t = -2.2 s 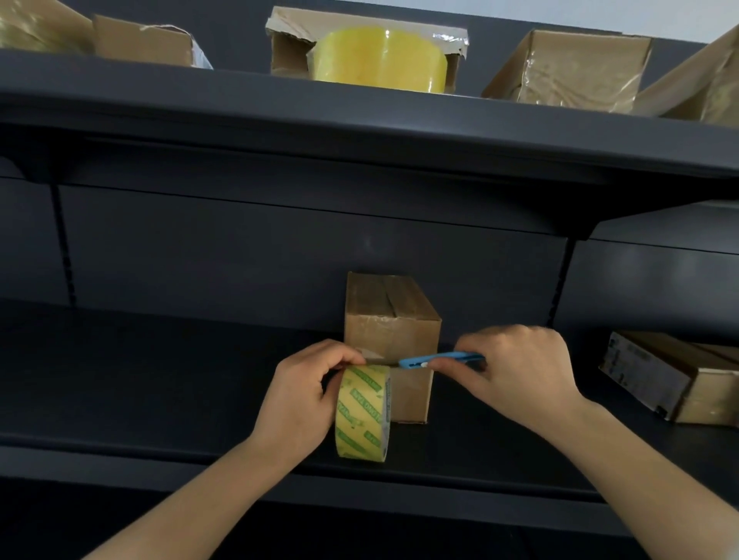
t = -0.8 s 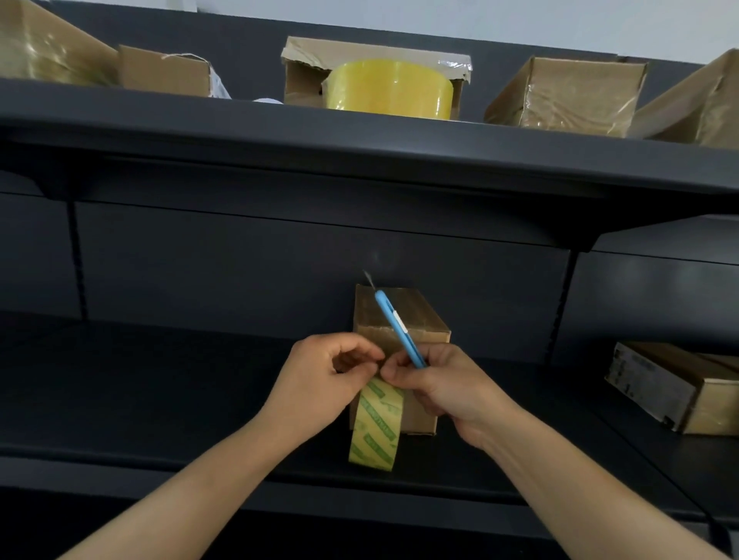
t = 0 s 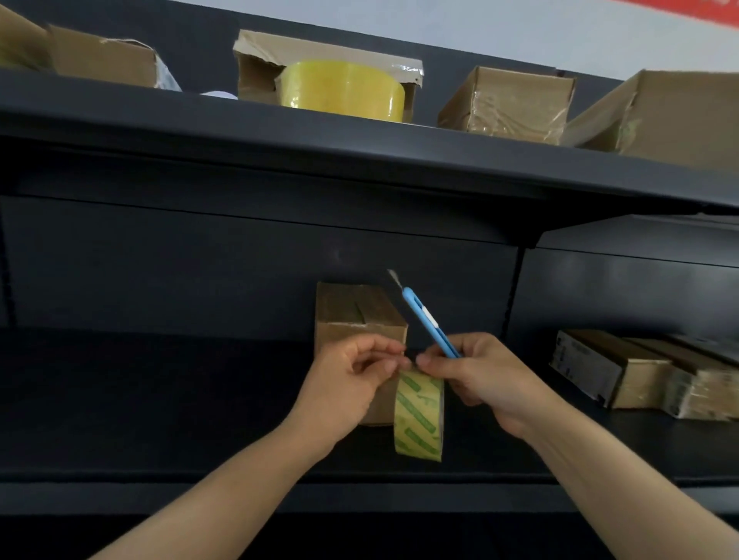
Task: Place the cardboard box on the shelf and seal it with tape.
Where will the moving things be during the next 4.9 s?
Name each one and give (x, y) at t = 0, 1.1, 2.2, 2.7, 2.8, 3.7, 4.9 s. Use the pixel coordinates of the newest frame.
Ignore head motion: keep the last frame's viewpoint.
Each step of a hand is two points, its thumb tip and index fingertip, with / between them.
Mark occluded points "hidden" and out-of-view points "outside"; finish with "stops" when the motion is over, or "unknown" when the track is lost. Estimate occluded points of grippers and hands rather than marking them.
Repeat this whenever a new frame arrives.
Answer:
larger cardboard box with white label: (358, 329) (358, 329) (361, 351) (345, 355) (339, 351) (315, 372) (226, 363)
tape roll with green print: (419, 416) (434, 407) (438, 430) stops
blue utility knife: (431, 323) (450, 325) hidden (519, 424) stops
left hand: (393, 361)/(408, 349) (439, 403)/(413, 371) (299, 326)/(305, 310) (291, 328)/(287, 313) (272, 312)/(257, 298) (268, 318)/(259, 321) (171, 311)/(177, 317)
right hand: (411, 360)/(416, 369) (432, 347)/(447, 346) (323, 298)/(343, 288) (335, 334)/(351, 312) (351, 325)/(357, 309) (371, 299)/(373, 317) (297, 296)/(301, 302)

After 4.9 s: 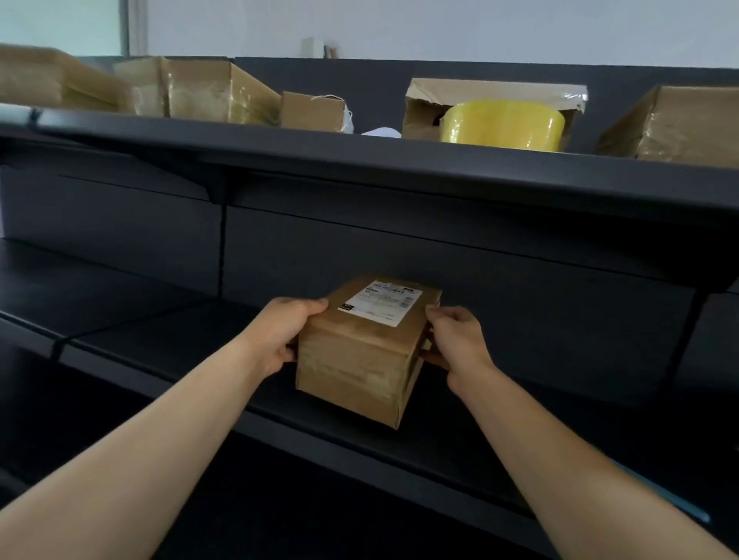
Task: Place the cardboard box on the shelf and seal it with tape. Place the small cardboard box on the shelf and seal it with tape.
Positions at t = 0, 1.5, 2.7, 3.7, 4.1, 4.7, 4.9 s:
larger cardboard box with white label: (367, 349) (166, 295) (183, 302) (187, 282) stops
left hand: (329, 301)/(331, 306) (63, 240)/(73, 250) (103, 254)/(110, 258) (217, 247)/(227, 241) (335, 297)/(345, 291) (559, 389)/(578, 388) (651, 410)/(678, 411)
right hand: (426, 305)/(428, 311) (149, 251)/(171, 251) (150, 255)/(161, 257) (243, 253)/(250, 263) (361, 290)/(374, 302) (608, 387)/(618, 403) (703, 414)/(700, 424)

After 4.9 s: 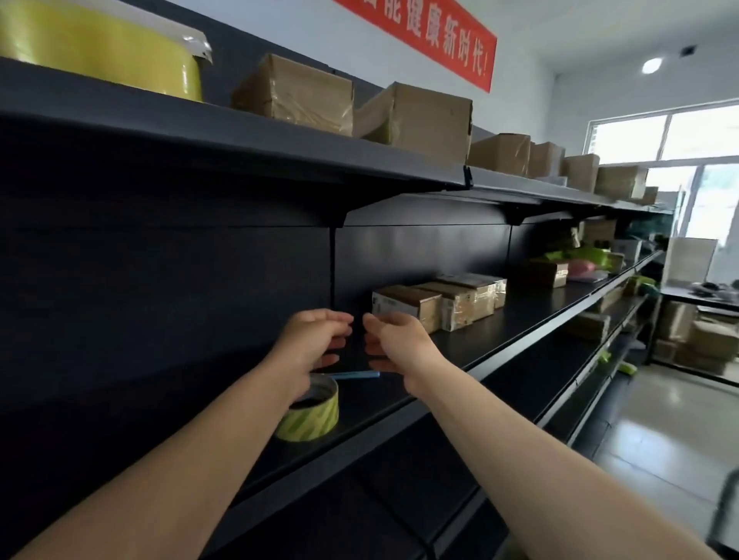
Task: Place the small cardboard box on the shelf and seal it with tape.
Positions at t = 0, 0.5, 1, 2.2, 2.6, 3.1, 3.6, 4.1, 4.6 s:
small cardboard box with shipping label: (408, 306) (408, 306) (407, 316) (324, 309) (293, 300) (258, 309) (235, 327) (214, 377) (211, 381)
left hand: (342, 326)/(355, 319) (393, 290)/(399, 285) (410, 293)/(395, 294) (318, 267)/(319, 285) (285, 281)/(285, 285) (295, 300)/(250, 294) (215, 310)/(192, 305) (186, 358)/(159, 361) (180, 350)/(139, 370)
right hand: (366, 313)/(365, 320) (419, 288)/(416, 286) (431, 281)/(424, 281) (362, 262)/(349, 284) (331, 282)/(326, 283) (314, 293)/(296, 285) (287, 288)/(285, 301) (264, 332)/(264, 344) (320, 425)/(328, 406)

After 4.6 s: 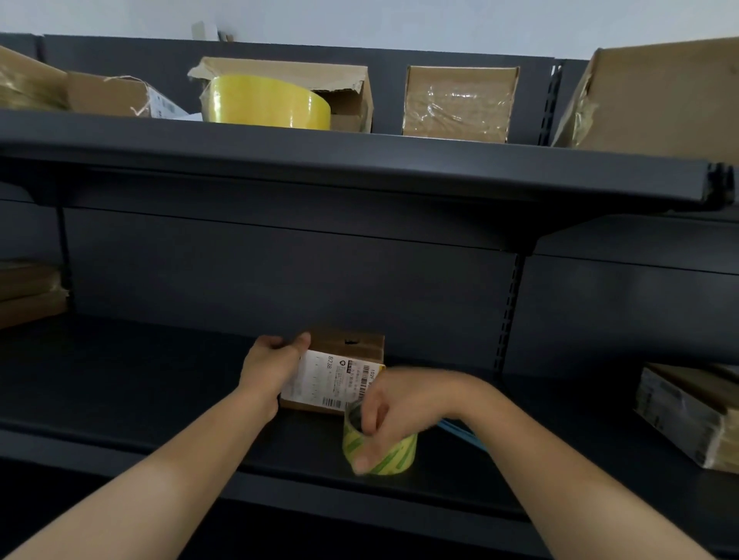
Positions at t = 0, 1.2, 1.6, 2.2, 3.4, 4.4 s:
tape roll with green print: (380, 442) (359, 320) (364, 316) (365, 312) (362, 308) (379, 306)
left hand: (306, 333)/(287, 337) (337, 292)/(348, 298) (360, 297)/(348, 287) (359, 294)/(343, 293) (325, 299)/(337, 305) (331, 284)/(335, 284)
right hand: (348, 459)/(377, 448) (368, 331)/(361, 328) (363, 314)/(356, 318) (363, 309)/(358, 315) (362, 305)/(358, 308) (359, 302)/(374, 292)

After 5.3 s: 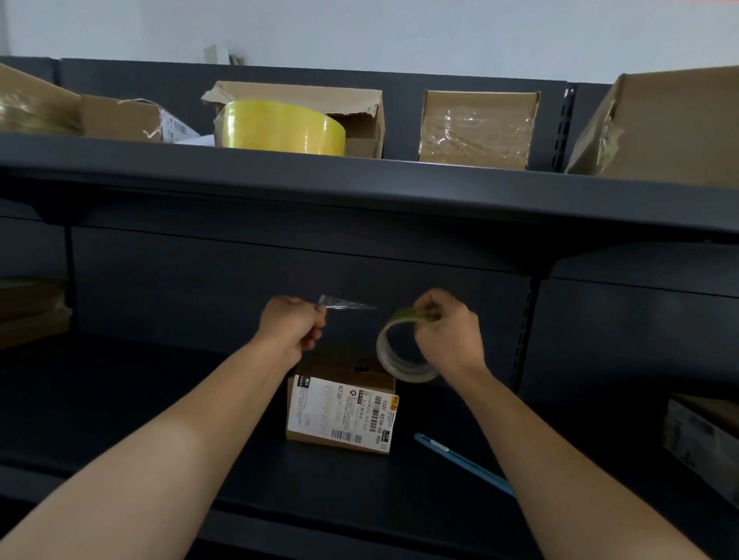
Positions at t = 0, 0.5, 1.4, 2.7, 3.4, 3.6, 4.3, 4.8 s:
tape roll with green print: (410, 345) (427, 373) (423, 401) (420, 405) (437, 400) (431, 402) (436, 394) (439, 387)
left hand: (319, 311)/(323, 311) (300, 333)/(306, 329) (294, 360)/(292, 360) (358, 384)/(347, 345) (353, 392)/(344, 344) (354, 393)/(350, 349) (353, 398)/(340, 346) (349, 394)/(332, 349)
right hand: (423, 323)/(415, 314) (426, 343)/(405, 336) (411, 368)/(391, 364) (406, 374)/(390, 371) (433, 372)/(408, 357) (422, 389)/(404, 362) (359, 393)/(373, 355) (345, 394)/(353, 344)

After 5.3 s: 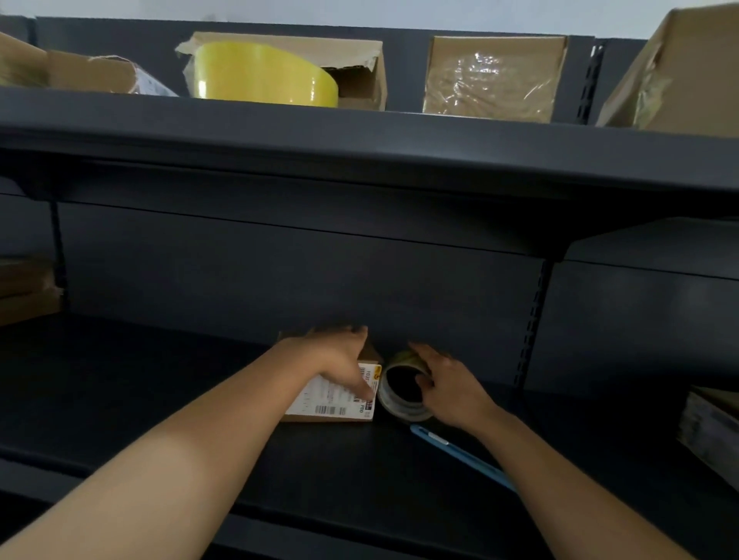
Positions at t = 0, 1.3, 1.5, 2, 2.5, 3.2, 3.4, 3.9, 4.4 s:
tape roll with green print: (408, 386) (415, 355) (406, 375) (389, 377) (392, 379) (386, 383) (385, 383) (399, 306) (387, 337)
small cardboard box with shipping label: (333, 384) (323, 377) (325, 378) (315, 380) (318, 377) (313, 380) (311, 382) (346, 365) (325, 394)
left hand: (377, 396)/(367, 318) (322, 373)/(319, 317) (326, 372)/(320, 313) (358, 375)/(364, 295) (356, 366)/(348, 299) (358, 381)/(333, 320) (376, 361)/(346, 322) (352, 360)/(363, 285) (313, 394)/(314, 319)
right hand: (416, 377)/(409, 336) (420, 329)/(388, 315) (413, 347)/(381, 335) (385, 345)/(362, 335) (388, 346)/(364, 333) (381, 348)/(355, 328) (371, 345)/(352, 329) (403, 304)/(401, 287) (385, 313)/(369, 300)

